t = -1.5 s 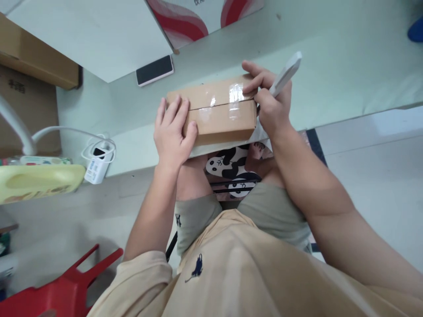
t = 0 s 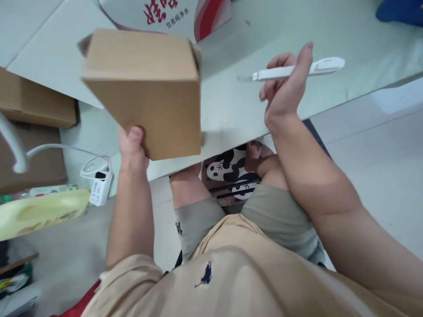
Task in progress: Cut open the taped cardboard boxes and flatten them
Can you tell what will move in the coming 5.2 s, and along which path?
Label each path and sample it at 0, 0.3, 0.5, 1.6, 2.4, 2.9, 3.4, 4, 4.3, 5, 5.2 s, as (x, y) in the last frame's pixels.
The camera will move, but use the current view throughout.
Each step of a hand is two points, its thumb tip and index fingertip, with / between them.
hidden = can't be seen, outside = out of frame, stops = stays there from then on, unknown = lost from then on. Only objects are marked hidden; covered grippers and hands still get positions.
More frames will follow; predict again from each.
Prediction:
small brown cardboard box: (149, 92) (174, 104) (191, 101) (212, 104) stops
white utility knife: (294, 70) (248, 86) (240, 95) (249, 154) (240, 150) (241, 156) (241, 151) (242, 146) (244, 148) (250, 153) (251, 151)
left hand: (142, 128)/(141, 95) (154, 127)/(181, 113) (174, 121)/(200, 117) (202, 76)/(191, 58) (192, 76)/(194, 56) (191, 77)/(195, 59) (191, 78)/(194, 59) (192, 77)/(196, 59) (191, 78)/(193, 59) (185, 69)/(181, 55) (185, 68)/(181, 54)
right hand: (299, 51)/(265, 69) (226, 93)/(230, 68) (223, 109)/(219, 80) (220, 144)/(211, 139) (224, 142)/(216, 146) (226, 147)/(223, 153) (213, 139)/(224, 147) (215, 132)/(223, 144) (215, 130)/(226, 147) (218, 135)/(229, 149) (221, 135)/(232, 150)

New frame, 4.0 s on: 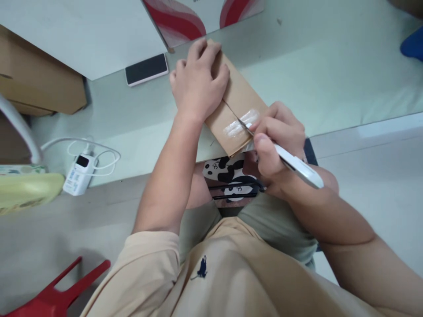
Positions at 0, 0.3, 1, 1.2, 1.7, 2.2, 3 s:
small brown cardboard box: (233, 102) (233, 102) (233, 102) (232, 100) (232, 102) (234, 102) (202, 113)
white utility knife: (288, 158) (296, 163) (302, 171) (303, 169) (313, 166) (344, 140) (269, 105)
left hand: (225, 68)/(230, 48) (223, 68)/(227, 48) (218, 56)/(213, 39) (219, 55)/(214, 38) (221, 52)/(217, 39) (222, 58)/(215, 41) (169, 93)/(153, 72)
right hand: (258, 137)/(258, 152) (265, 137)/(263, 155) (269, 143)/(262, 157) (271, 143)/(267, 159) (275, 133)/(268, 155) (326, 111)/(304, 135) (258, 119)/(256, 103)

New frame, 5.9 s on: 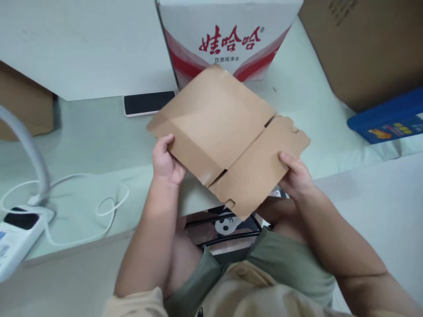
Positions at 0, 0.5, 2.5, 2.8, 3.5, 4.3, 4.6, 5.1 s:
small brown cardboard box: (225, 141) (373, 96) hidden hidden hidden (300, 30) stops
small brown cardboard box: hidden hidden outside outside (173, 179) (211, 152) (219, 152) (219, 153)
left hand: (174, 133)/(177, 129) (167, 135)/(177, 133) (83, 157)/(85, 174) (64, 167)/(63, 177) outside/(3, 159) (104, 159)/(144, 166) (122, 170)/(153, 175) (124, 176)/(149, 182)
right hand: (278, 152)/(275, 149) (367, 141)/(386, 149) outside outside (219, 194)/(222, 199) (265, 164)/(258, 169) (260, 163)/(259, 144) (256, 163)/(258, 137)

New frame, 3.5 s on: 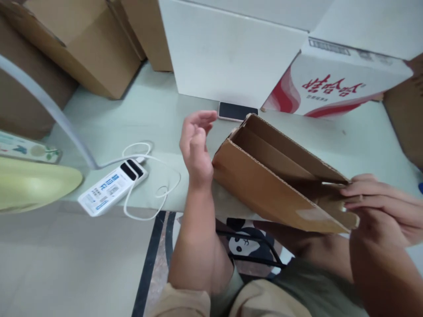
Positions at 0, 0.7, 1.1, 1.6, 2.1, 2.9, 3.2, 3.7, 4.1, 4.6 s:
small brown cardboard box: (281, 176) (344, 166) (350, 168) (346, 168) (342, 165) (321, 171) (281, 145) (348, 134) (344, 156) (343, 156)
white utility knife: (413, 185) (413, 185) (413, 185) (413, 185) (413, 185) (413, 185) (413, 185) (413, 185) (413, 185) (372, 189)
left hand: (200, 124)/(204, 121) (310, 144)/(292, 158) (319, 156)/(305, 167) (310, 161)/(293, 172) (310, 153)/(288, 151) (288, 150)/(295, 141) (246, 134)/(246, 125) (289, 148)/(278, 166) (286, 166)/(277, 174) (328, 180)/(335, 165)
right hand: (361, 202)/(342, 208) (369, 193)/(360, 196) (360, 190)/(362, 173) (354, 189)/(363, 167) (351, 189)/(389, 167) (374, 189)/(360, 175) (346, 182)/(329, 171) (359, 210)/(373, 177) (364, 197)/(349, 186) (368, 186)/(358, 177)

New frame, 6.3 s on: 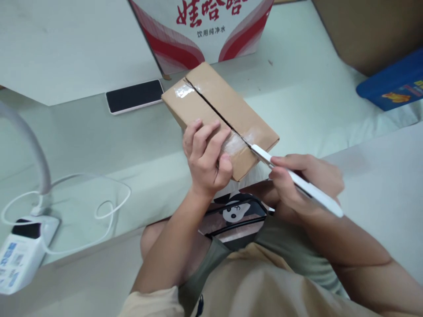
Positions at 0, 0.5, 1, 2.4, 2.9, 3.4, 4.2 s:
small brown cardboard box: (218, 119) (216, 118) (201, 120) (227, 136) (195, 123) (236, 118) outside
white utility knife: (296, 180) (292, 118) (274, 124) hidden (275, 119) stops
left hand: (229, 158)/(231, 133) (217, 162)/(223, 135) (192, 161)/(196, 138) (180, 133)/(173, 138) (141, 132)/(150, 126) (116, 138)/(137, 128) (119, 127)/(135, 134)
right hand: (269, 173)/(265, 166) (257, 141)/(265, 118) (259, 140)/(257, 131) (308, 137)/(294, 144) (283, 121)/(282, 118) (311, 126)/(303, 136) unknown

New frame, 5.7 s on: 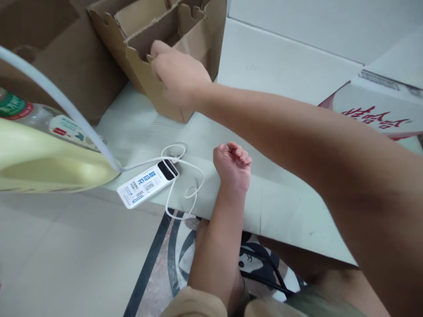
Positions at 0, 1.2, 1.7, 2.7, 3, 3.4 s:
small brown cardboard box: hidden (365, 191) (369, 197) (351, 194) (307, 176) (378, 159)
left hand: (223, 144)/(232, 149) (309, 157)/(312, 163) (343, 157)/(312, 175) (322, 161)/(317, 156) (292, 146)/(291, 142) (308, 151)/(301, 155)

